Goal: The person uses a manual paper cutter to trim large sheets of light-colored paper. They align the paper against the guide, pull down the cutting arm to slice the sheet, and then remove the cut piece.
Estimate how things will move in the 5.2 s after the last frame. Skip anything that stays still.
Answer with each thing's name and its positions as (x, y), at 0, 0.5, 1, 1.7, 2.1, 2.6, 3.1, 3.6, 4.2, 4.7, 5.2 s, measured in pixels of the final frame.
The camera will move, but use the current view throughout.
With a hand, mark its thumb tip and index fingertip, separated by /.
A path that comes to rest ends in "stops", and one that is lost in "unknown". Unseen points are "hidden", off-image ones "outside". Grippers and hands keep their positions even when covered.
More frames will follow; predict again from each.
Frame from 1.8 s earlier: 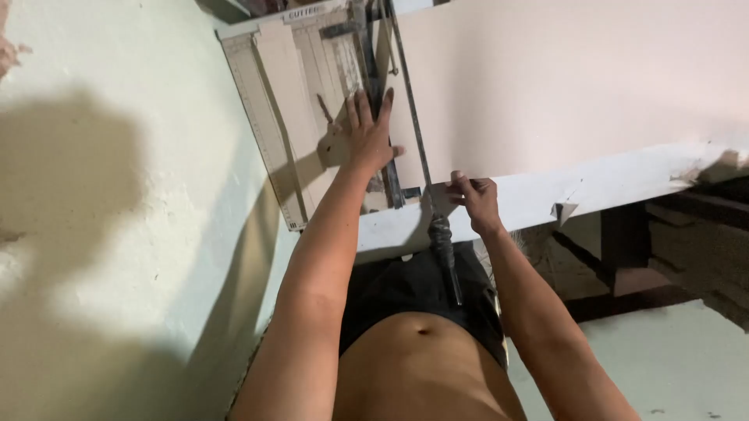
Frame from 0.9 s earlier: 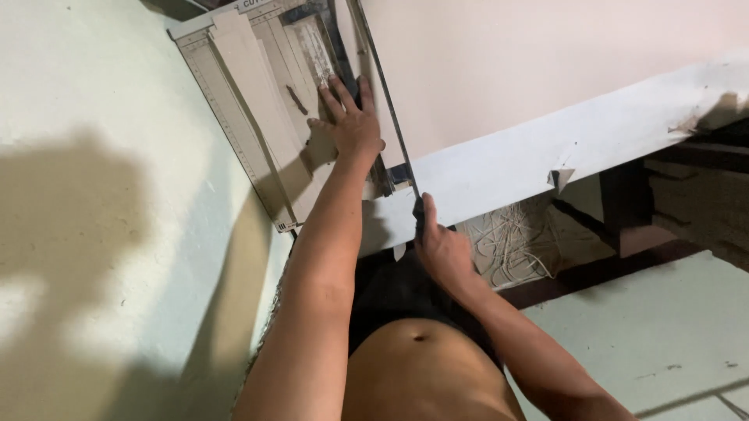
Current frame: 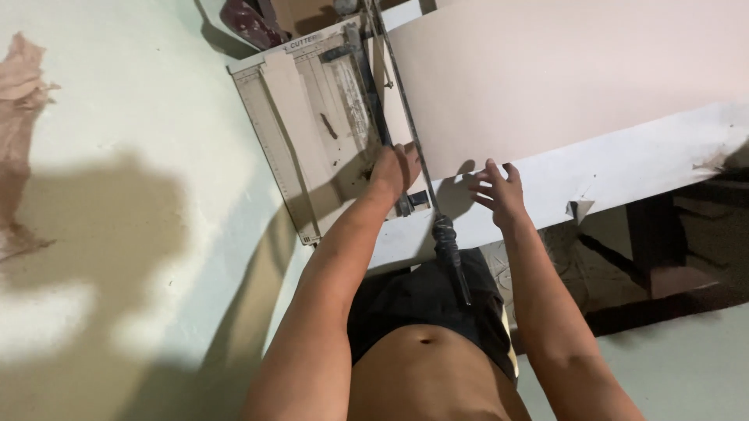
paper cutter blade arm with black handle: (425, 170) (425, 170) (425, 170) (415, 150) (425, 171) (425, 171) (425, 171) (417, 147) (427, 170) stops
large beige paper sheet: (562, 80) (560, 97) (548, 103) (554, 82) (554, 82) (544, 91) (548, 89) (565, 80) (565, 80) (551, 92) (556, 81)
beige paper strip: (396, 111) (330, 145) (298, 129) (298, 129) (298, 129) hidden hidden hidden hidden hidden hidden
beige paper strip: hidden hidden hidden (397, 113) (382, 137) (300, 133) (307, 127) (307, 127) hidden hidden hidden
beige paper strip: hidden hidden hidden hidden hidden hidden hidden (397, 111) (360, 137) (311, 129) (304, 128)
left hand: (401, 176)/(403, 171) (355, 209)/(348, 214) (411, 165)/(390, 108) (401, 164)/(388, 105) (415, 190)/(408, 188) (323, 147)/(266, 126) (412, 165)/(389, 112) (404, 165)/(388, 113) (403, 192)/(390, 206) (322, 137)/(286, 108) (404, 171)/(386, 111)
right hand: (490, 159)/(506, 167) (498, 183)/(505, 190) (477, 169)/(474, 172) (433, 238)/(440, 206) (495, 166)/(527, 166) (481, 170)/(483, 172) (478, 163)/(475, 168) (438, 240)/(443, 208) (503, 158)/(534, 165) (486, 173)/(487, 172) (470, 173)/(469, 193)

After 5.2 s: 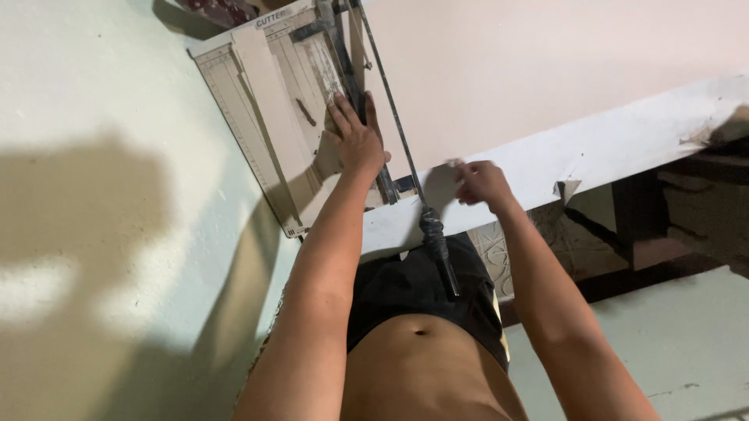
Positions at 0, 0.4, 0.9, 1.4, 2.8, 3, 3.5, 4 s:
paper cutter blade arm with black handle: (412, 164) (402, 134) (414, 151) stops
large beige paper sheet: (538, 72) (538, 72) (538, 72) (540, 65) (567, 44) (558, 52) (548, 62) (547, 62)
beige paper strip: hidden (379, 96) (367, 115) (287, 121) (287, 121) hidden hidden hidden
beige paper strip: hidden hidden hidden hidden (366, 112) (290, 107) (285, 112) (285, 112)
left hand: (388, 159)/(366, 95) (387, 156)/(366, 95) (389, 181)/(401, 181) (385, 152)/(373, 99) (399, 181)/(394, 183) (329, 184)/(332, 181) (396, 147)/(375, 93) (393, 154)/(371, 95)
right hand: (457, 160)/(457, 180) (428, 229)/(432, 192) (476, 158)/(507, 151) (473, 155)/(472, 153) (478, 171)/(494, 157) (507, 131)/(507, 143) (475, 141)/(470, 154) (423, 243)/(440, 194)

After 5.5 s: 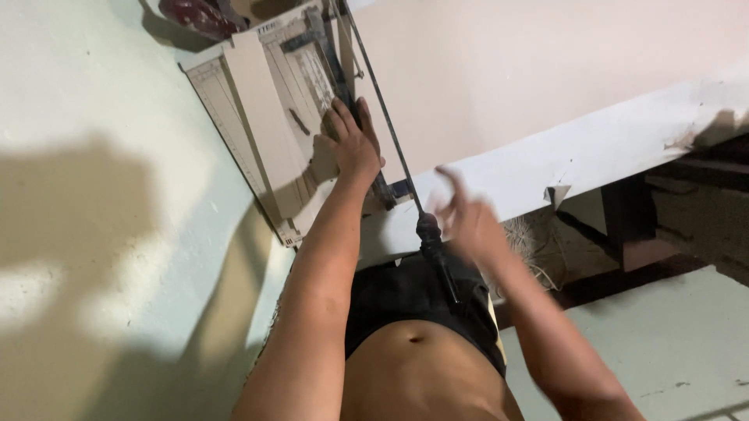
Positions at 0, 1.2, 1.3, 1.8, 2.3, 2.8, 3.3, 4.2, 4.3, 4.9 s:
paper cutter blade arm with black handle: (406, 170) (406, 170) (406, 170) (406, 170) (399, 144) (405, 157) (405, 157) (402, 154) (404, 160) (401, 163)
large beige paper sheet: (527, 70) (541, 61) (548, 68) (535, 67) (535, 67) (535, 67) (523, 67) (525, 55) (525, 55) (529, 50)
beige paper strip: hidden (304, 119) (273, 123) (265, 118) (265, 118) (265, 118) hidden hidden hidden hidden
beige paper strip: hidden hidden hidden hidden (372, 98) (329, 124) (268, 114) (268, 114) (268, 114) hidden
beige paper strip: hidden hidden hidden hidden hidden hidden hidden (367, 86) (371, 100) (268, 117)
left hand: (381, 158)/(358, 97) (340, 187)/(340, 197) (317, 186)/(324, 186) (382, 157)/(358, 96) (381, 159)/(361, 96) (366, 187)/(363, 189) (376, 145)/(366, 114) (384, 146)/(377, 105) (398, 147)/(393, 134) (297, 174)/(301, 178)
right hand: (424, 201)/(436, 175) (494, 135)/(493, 143) (494, 151)/(495, 157) (452, 158)/(452, 173) (422, 229)/(428, 196) (494, 135)/(508, 150) (470, 151)/(469, 149) (419, 241)/(434, 203) (440, 215)/(434, 207) (411, 167)/(404, 157)

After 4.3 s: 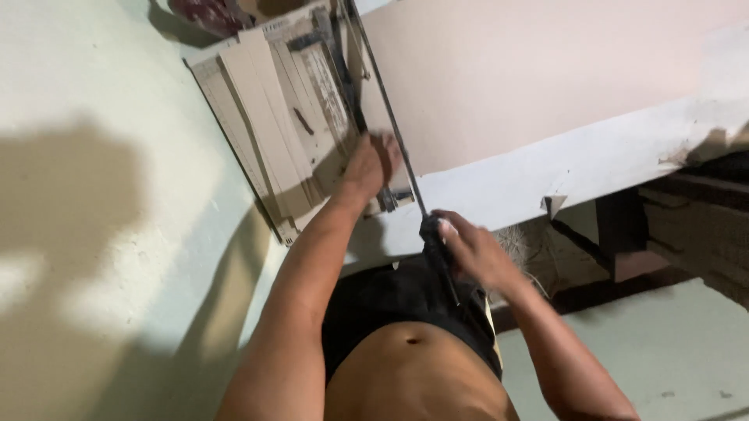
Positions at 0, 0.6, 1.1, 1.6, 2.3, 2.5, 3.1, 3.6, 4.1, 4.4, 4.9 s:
paper cutter blade arm with black handle: (408, 167) (405, 170) (405, 170) (405, 170) (405, 170) (405, 170) (405, 170) (400, 153) (406, 172) stops
large beige paper sheet: (532, 72) (535, 65) (519, 97) (524, 85) (524, 85) (524, 85) (502, 90) (517, 85) (517, 85) (517, 85) (541, 73)
beige paper strip: (377, 105) (273, 118) (275, 118) (275, 118) (275, 118) hidden hidden hidden hidden hidden hidden
beige paper strip: hidden hidden hidden hidden (372, 109) (334, 131) (276, 118) (276, 118) (276, 118) hidden hidden
beige paper strip: hidden hidden hidden hidden hidden hidden hidden (374, 103) (376, 114) (301, 137) (272, 114)
left hand: (401, 153)/(397, 140) (300, 176)/(303, 180) (360, 167)/(355, 142) (382, 168)/(363, 115) (397, 164)/(394, 150) (367, 195)/(364, 195) (395, 170)/(371, 130) (386, 169)/(372, 108) (375, 165)/(385, 149) (320, 197)/(321, 199) (294, 126)/(236, 112)
right hand: (443, 224)/(436, 215) (413, 174)/(406, 164) (475, 180)/(480, 183) (439, 196)/(444, 190) (437, 230)/(444, 210) (482, 157)/(501, 162) (465, 172)/(465, 171) (415, 245)/(424, 210) (446, 245)/(433, 214) (489, 192)/(493, 186) (590, 137)/(584, 150)

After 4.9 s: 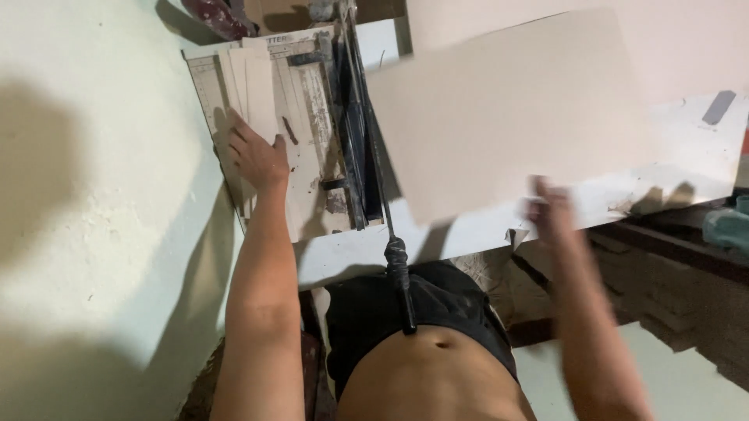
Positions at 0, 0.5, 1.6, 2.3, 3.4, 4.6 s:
large beige paper sheet: (509, 115) (583, 168) (482, 150) (471, 118) stops
beige paper strip: hidden hidden hidden hidden (294, 128) (267, 125)
left hand: (282, 132)/(227, 110) (291, 173)/(243, 160) (324, 189)/(315, 163) (361, 176)/(351, 119) (308, 197)/(306, 198) (358, 181)/(354, 126)
right hand: (546, 175)/(541, 187) (691, 153)/(685, 153) (452, 215)/(457, 216) (421, 191)/(421, 207) (456, 183)/(468, 192) (380, 262)/(398, 223)

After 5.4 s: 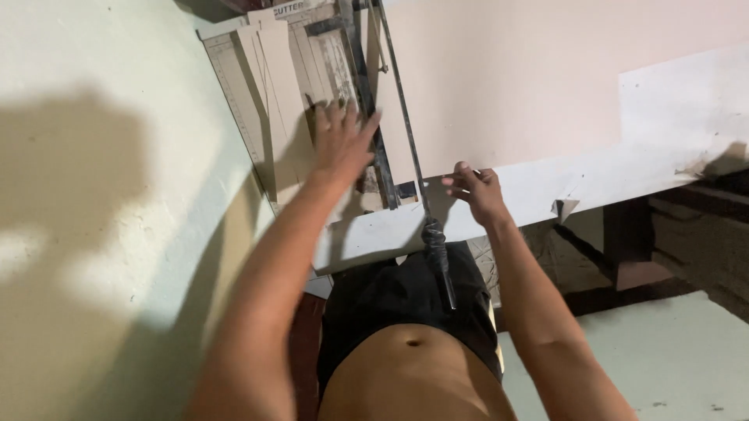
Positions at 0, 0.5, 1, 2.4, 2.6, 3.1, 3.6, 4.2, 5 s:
large beige paper sheet: (497, 80) (499, 76) (499, 76) (495, 91) (490, 91) (490, 91) (488, 85) (474, 91) (474, 91)
beige paper strip: hidden hidden (390, 92) (288, 102) (288, 102) (288, 102) hidden hidden hidden
beige paper strip: hidden hidden hidden hidden hidden (392, 98) (285, 103) stops
left hand: (372, 156)/(374, 114) (392, 159)/(381, 97) (397, 159)/(406, 130) (397, 155)/(382, 90) (394, 157)/(379, 92) (369, 145)/(400, 94) (321, 168)/(318, 176) (392, 157)/(382, 88) (411, 169)/(411, 171)
right hand: (460, 163)/(457, 174) (412, 248)/(436, 205) (431, 254)/(449, 209) (459, 166)/(455, 187) (434, 217)/(457, 183) (420, 257)/(443, 212) (508, 151)/(512, 159) (467, 166)/(463, 179) (457, 209)/(457, 195)

